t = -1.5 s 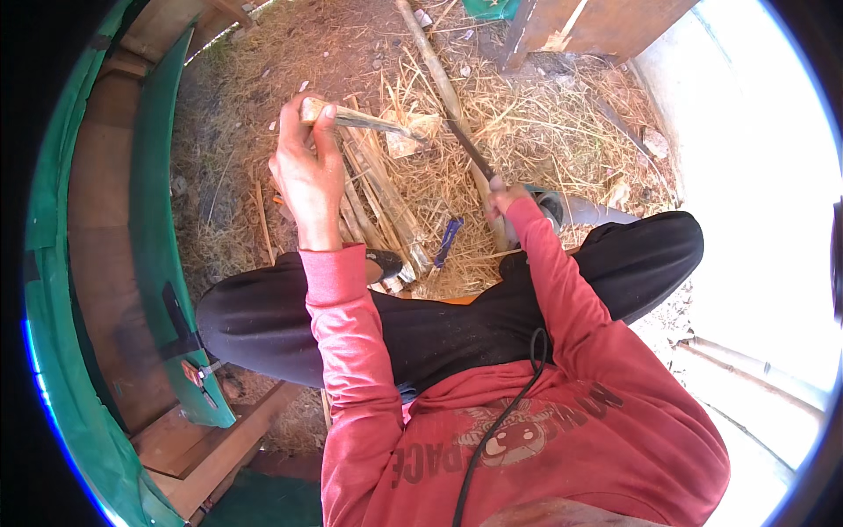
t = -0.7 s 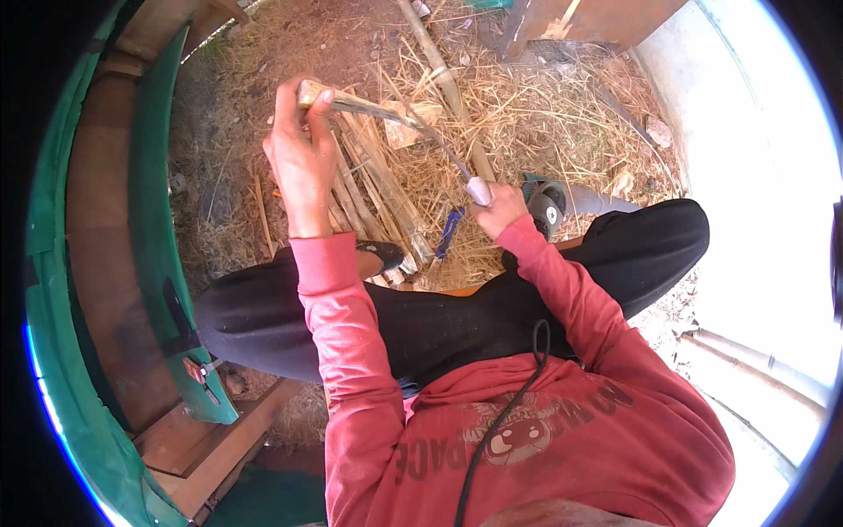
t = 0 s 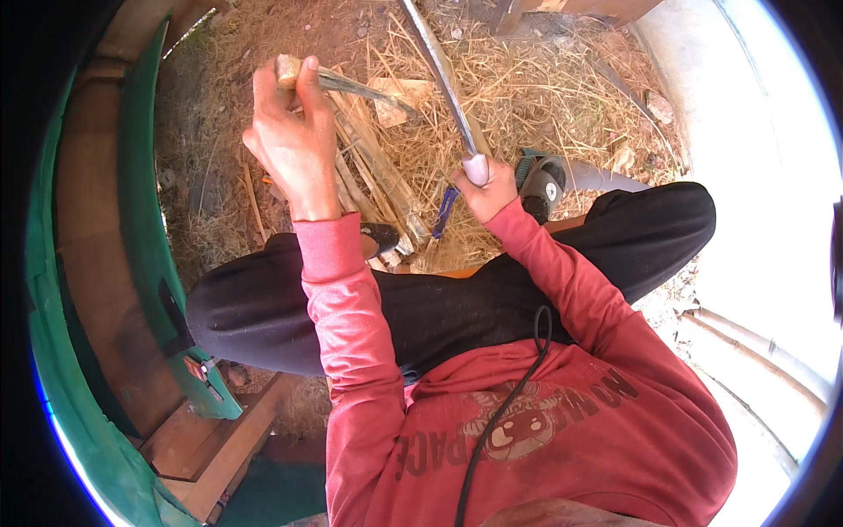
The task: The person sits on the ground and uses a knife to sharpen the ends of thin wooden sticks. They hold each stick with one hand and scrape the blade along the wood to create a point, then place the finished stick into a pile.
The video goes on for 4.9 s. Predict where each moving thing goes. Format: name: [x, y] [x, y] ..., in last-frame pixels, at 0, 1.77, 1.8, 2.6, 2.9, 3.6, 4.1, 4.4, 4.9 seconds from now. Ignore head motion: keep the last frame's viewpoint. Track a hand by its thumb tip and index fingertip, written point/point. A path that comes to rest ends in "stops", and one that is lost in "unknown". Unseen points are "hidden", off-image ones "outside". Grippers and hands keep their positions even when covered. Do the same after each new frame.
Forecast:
thin wooden stick: [353, 87] [361, 109] [363, 108] [343, 119] [337, 123] [343, 119] [338, 117] [350, 117] [342, 109]
long machete with pale handle: [452, 105] [426, 154] [426, 152] [424, 140] [433, 164] [417, 133] [423, 162] [429, 165] [417, 145]
left hand: [311, 66]/[288, 66] [341, 83]/[320, 86] [345, 85]/[323, 88] [302, 98]/[274, 99] [292, 103]/[270, 105] [306, 101]/[296, 96] [299, 101]/[294, 96] [310, 97]/[299, 92] [308, 90]/[300, 88]
right hand: [456, 177]/[462, 173] [455, 201]/[464, 197] [455, 200]/[464, 197] [454, 193]/[462, 193] [460, 206]/[468, 202] [445, 199]/[450, 199] stops

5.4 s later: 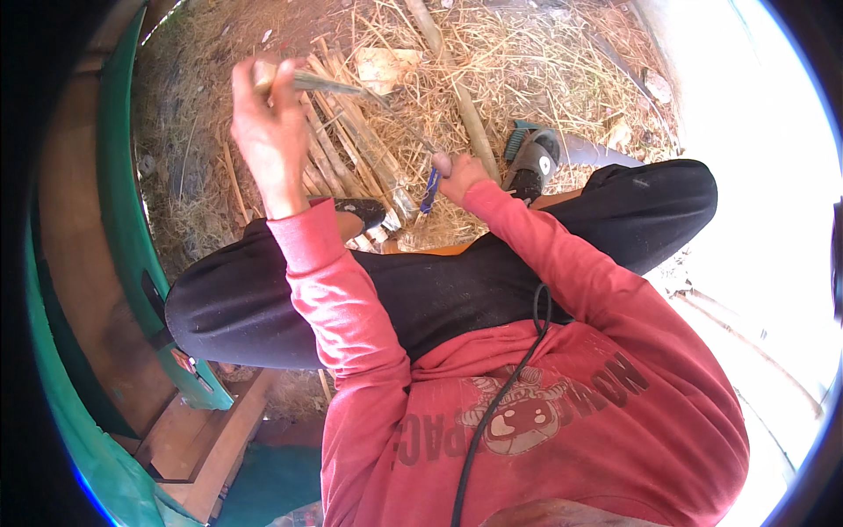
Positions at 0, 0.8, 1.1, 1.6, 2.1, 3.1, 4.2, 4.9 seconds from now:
thin wooden stick: [325, 84] [327, 86] [328, 85] [323, 88] [320, 90] [315, 98] [309, 109] [308, 109]
long machete with pale handle: [415, 134] [457, 138] [498, 107] [452, 134] [441, 145] [453, 139] [452, 153] [433, 113]
left hand: [286, 63]/[275, 59] [287, 68]/[275, 66] [290, 70]/[281, 66] [276, 73]/[264, 72] [278, 78]/[267, 77] [261, 90]/[250, 91] [252, 109]/[244, 107] [250, 109]/[241, 106]
right hand: [441, 170]/[448, 169] [447, 174]/[454, 167] [429, 177]/[436, 174] [448, 170]/[456, 172] [454, 171]/[467, 169] [457, 171]/[468, 177] [467, 180]/[479, 173] [446, 168]/[457, 153]

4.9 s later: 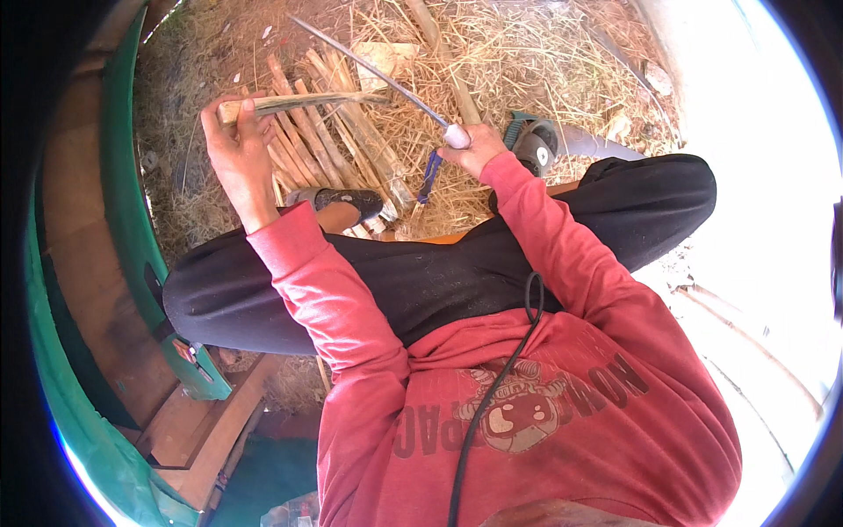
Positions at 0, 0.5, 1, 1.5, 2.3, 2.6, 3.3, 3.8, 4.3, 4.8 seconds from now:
thin wooden stick: [303, 100] [308, 100] [302, 55] [302, 58] [275, 89] [255, 88] [279, 88] [293, 94] [300, 107] [296, 112]
long machete with pale handle: [402, 92] [455, 127] [432, 58] [439, 99] [459, 75] stops
blue utility knife: [429, 177] [429, 177] [429, 177] [429, 177] [432, 176] [445, 160] [443, 106] [351, 90] [310, 207] [347, 139]
left hand: [247, 101]/[239, 99] [244, 103]/[238, 101] [237, 58]/[228, 56] [247, 54]/[233, 52] [205, 90]/[188, 90] [181, 119]/[163, 121] [239, 95]/[226, 93] [248, 100]/[240, 92] [234, 123]/[244, 120] [232, 133]/[245, 125]
right hand: [443, 158]/[454, 144] [461, 168]/[473, 174] [450, 139]/[469, 133] [445, 149]/[455, 153] [425, 172]/[429, 157] [431, 184]/[433, 165] [449, 112]/[458, 109] [458, 79]/[389, 79] [487, 78]/[379, 101] [374, 154]/[377, 138]

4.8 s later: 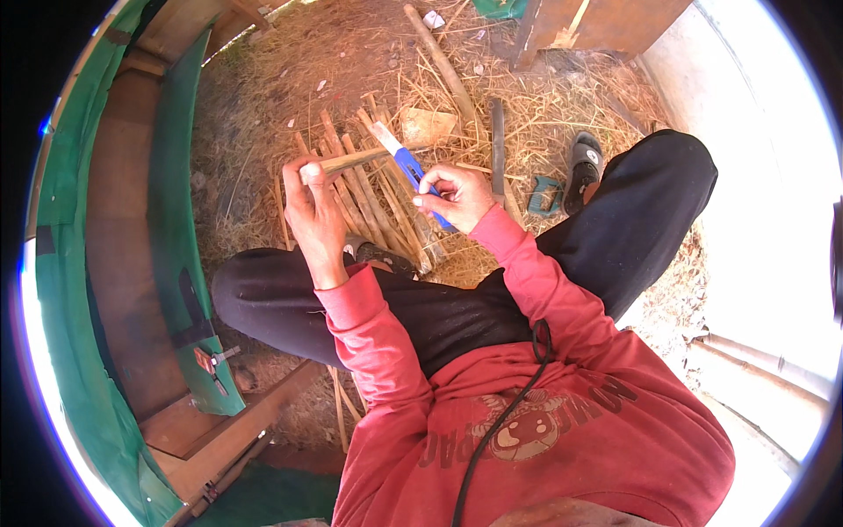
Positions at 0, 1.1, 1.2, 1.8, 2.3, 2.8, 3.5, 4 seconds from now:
thin wooden stick: [362, 157] [372, 170] [378, 168] [383, 167] [391, 160] [382, 181] [375, 184] [386, 178]
blue utility knife: [415, 174] [382, 190] [402, 173] [434, 173] [453, 186] [414, 182] [476, 196] [423, 187]
left hand: [312, 162]/[317, 160] [319, 189]/[335, 193] [321, 187]/[339, 192] [324, 187]/[342, 189] [337, 189]/[348, 189] [323, 195]/[335, 199] [319, 195]/[335, 200] [328, 189]/[344, 195]
right hand: [418, 203]/[422, 190] [388, 192]/[390, 186] [397, 185]/[399, 180] [424, 174]/[432, 173] [445, 195]/[450, 190] [409, 180]/[411, 182] [464, 204]/[473, 204] [419, 187]/[432, 192]

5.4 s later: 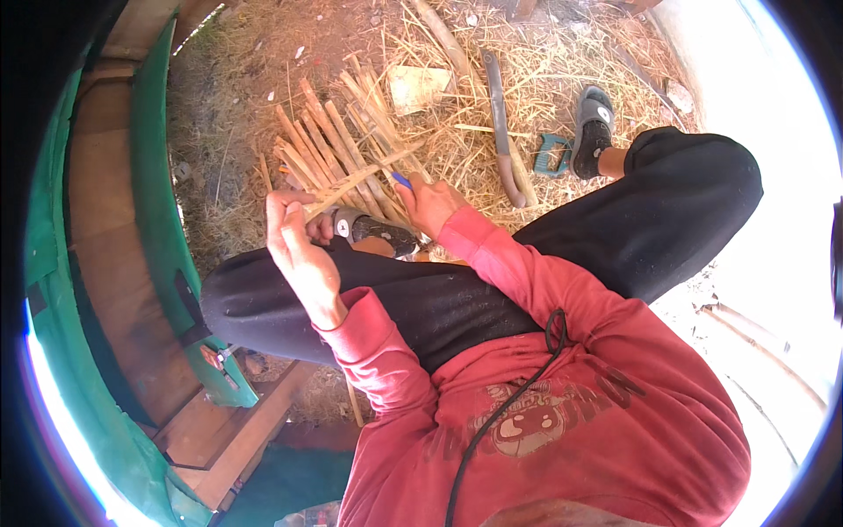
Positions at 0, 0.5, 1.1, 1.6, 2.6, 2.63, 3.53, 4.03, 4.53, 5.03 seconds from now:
blue utility knife: [402, 180] [375, 197] [399, 178] [421, 165] [387, 188] [383, 190] [417, 178] [426, 182] [380, 192] [402, 177]
left hand: [292, 202]/[312, 202] [284, 219]/[304, 220] [274, 218]/[297, 219] [273, 220]/[297, 219] [277, 224]/[303, 222] [276, 225]/[303, 223] [295, 217]/[315, 219] [284, 224]/[303, 227] stops
right hand: [393, 191]/[405, 188] [378, 199]/[390, 194] [391, 185]/[405, 182] [414, 170]/[430, 171] [376, 197]/[384, 188] [373, 204]/[381, 194] [401, 190]/[412, 186] [401, 190]/[411, 185] [382, 197]/[395, 191] [394, 183]/[407, 182]

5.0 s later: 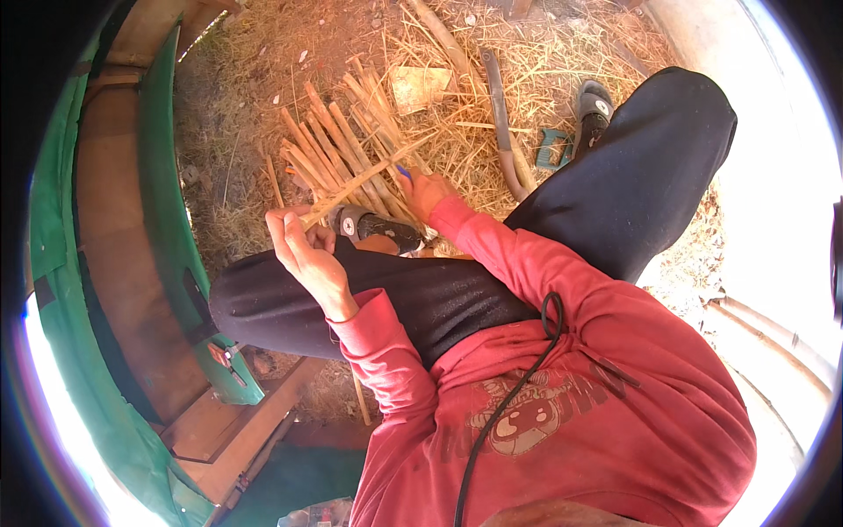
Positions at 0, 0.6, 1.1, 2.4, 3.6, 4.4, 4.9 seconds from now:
blue utility knife: [404, 173] [419, 164] [392, 172] [361, 196] hidden [391, 169] [455, 170]
left hand: [286, 215]/[304, 216] [280, 210]/[303, 209] [283, 206]/[304, 206] [309, 206]/[316, 217] [316, 199]/[318, 214] [324, 199]/[324, 215] [327, 195]/[326, 210]
right hand: [397, 178]/[409, 177] [416, 168]/[429, 165] [379, 185]/[391, 184] [366, 202]/[377, 198] [384, 172]/[393, 181] [392, 174]/[410, 176] [441, 167]/[447, 173]

